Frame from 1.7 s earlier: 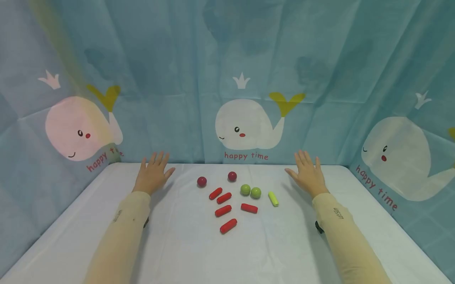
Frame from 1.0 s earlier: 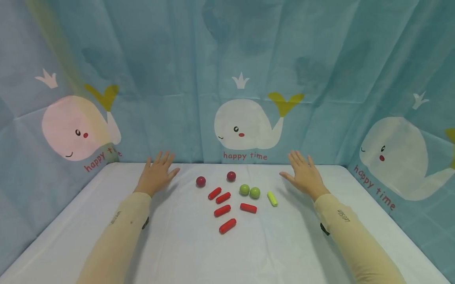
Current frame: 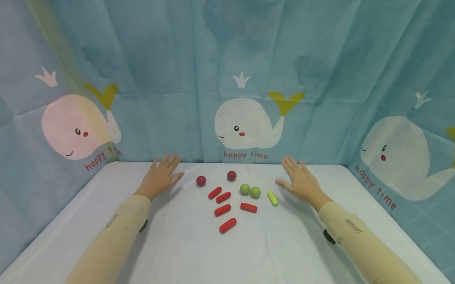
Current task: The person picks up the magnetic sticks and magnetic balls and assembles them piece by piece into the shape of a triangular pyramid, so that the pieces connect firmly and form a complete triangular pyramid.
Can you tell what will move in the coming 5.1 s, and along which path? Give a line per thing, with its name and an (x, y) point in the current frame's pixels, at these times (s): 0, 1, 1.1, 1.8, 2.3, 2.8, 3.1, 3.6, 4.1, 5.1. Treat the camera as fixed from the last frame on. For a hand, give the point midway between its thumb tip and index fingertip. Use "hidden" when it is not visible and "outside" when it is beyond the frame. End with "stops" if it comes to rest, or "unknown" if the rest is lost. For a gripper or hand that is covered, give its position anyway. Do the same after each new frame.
right hand: (276, 172) (270, 183) (270, 183) (267, 186) (269, 185) (274, 182) (273, 183) (273, 182) (274, 186) (272, 196)

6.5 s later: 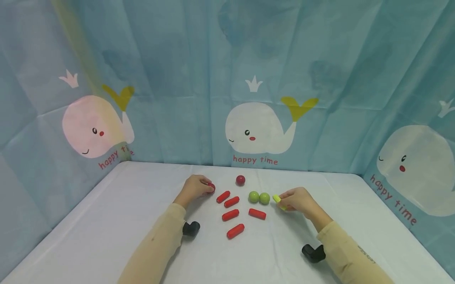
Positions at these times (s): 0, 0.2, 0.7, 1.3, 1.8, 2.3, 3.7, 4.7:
dark red magnetic ball: (211, 188) (211, 189) (211, 189) (211, 189) (216, 186) (222, 188) (229, 188) (235, 193)
yellow-green magnetic stick: (279, 203) (275, 200) (267, 200) (260, 198) (260, 198) (257, 198) (252, 199) (250, 199)
left hand: (207, 189) (207, 189) (206, 188) (205, 188) (210, 186) (215, 187) (225, 188) (233, 194)
right hand: (276, 204) (270, 202) (263, 200) (256, 198) (255, 197) (253, 198) (248, 198) (246, 199)

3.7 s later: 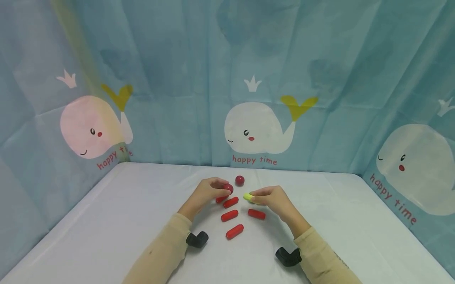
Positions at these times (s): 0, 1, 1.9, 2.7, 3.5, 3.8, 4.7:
dark red magnetic ball: (228, 189) (234, 193) (236, 194) (237, 195) (239, 195) (241, 197) (243, 198)
yellow-green magnetic stick: (251, 199) (249, 199) (248, 200) (249, 200) (250, 203) (252, 207) (256, 210)
left hand: (225, 188) (232, 194) (234, 196) (234, 195) (235, 197) (236, 198) (240, 201)

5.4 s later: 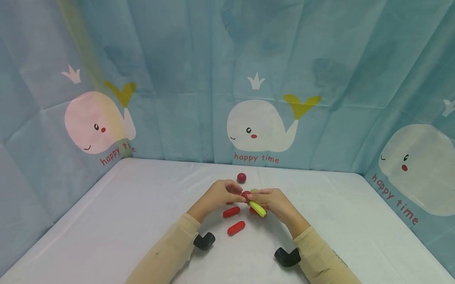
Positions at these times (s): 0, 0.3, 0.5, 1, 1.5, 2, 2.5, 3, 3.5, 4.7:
red magnetic stick: (231, 212) (231, 212) (231, 212) (231, 212) (231, 212) (232, 213) (231, 206) (235, 201) (237, 202) (240, 202)
left hand: (240, 198) (233, 202) (231, 204) (226, 211) (227, 214) (228, 216) (226, 209) (229, 205) (232, 206) (235, 205)

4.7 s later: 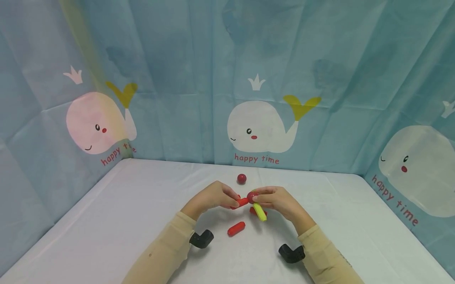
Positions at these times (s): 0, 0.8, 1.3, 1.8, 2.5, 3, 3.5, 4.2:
dark red magnetic ball: (252, 197) (253, 198) (255, 196) (263, 191) (270, 188) (271, 188) (271, 188) (268, 191)
yellow-green magnetic stick: (259, 211) (261, 213) (262, 210) (269, 205) (275, 202) stops
red magnetic stick: (240, 203) (241, 203) (243, 201) (250, 194) (256, 191) (257, 190) (257, 191) (255, 193)
green magnetic ball: (255, 194) (255, 194) (255, 194) (255, 194) (255, 194) (255, 194) (253, 198) (237, 194)
left hand: (235, 205) (236, 205) (237, 199) (238, 196) (246, 190) (252, 193) (253, 198) (235, 195)
right hand: (248, 197) (249, 197) (251, 195) (259, 190) (266, 187) stops

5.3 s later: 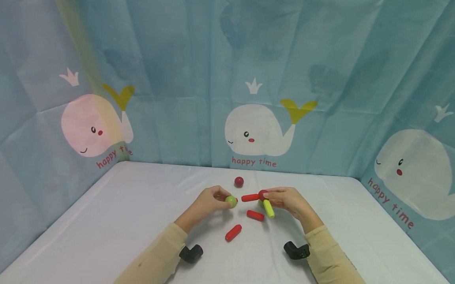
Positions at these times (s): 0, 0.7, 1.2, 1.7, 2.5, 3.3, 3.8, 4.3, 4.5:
dark red magnetic ball: (263, 195) (261, 196) (259, 196) (260, 195) (260, 199) (263, 208) (264, 209) stops
yellow-green magnetic stick: (269, 208) (267, 210) (265, 210) (266, 210) (263, 214) (261, 221) (264, 220) (267, 225) (268, 224)
red magnetic stick: (250, 197) (248, 199) (247, 199) (248, 199) (247, 199) (248, 204) stops
right hand: (260, 195) (258, 196) (256, 196) (257, 195) (256, 199) (254, 209) (251, 209) stops

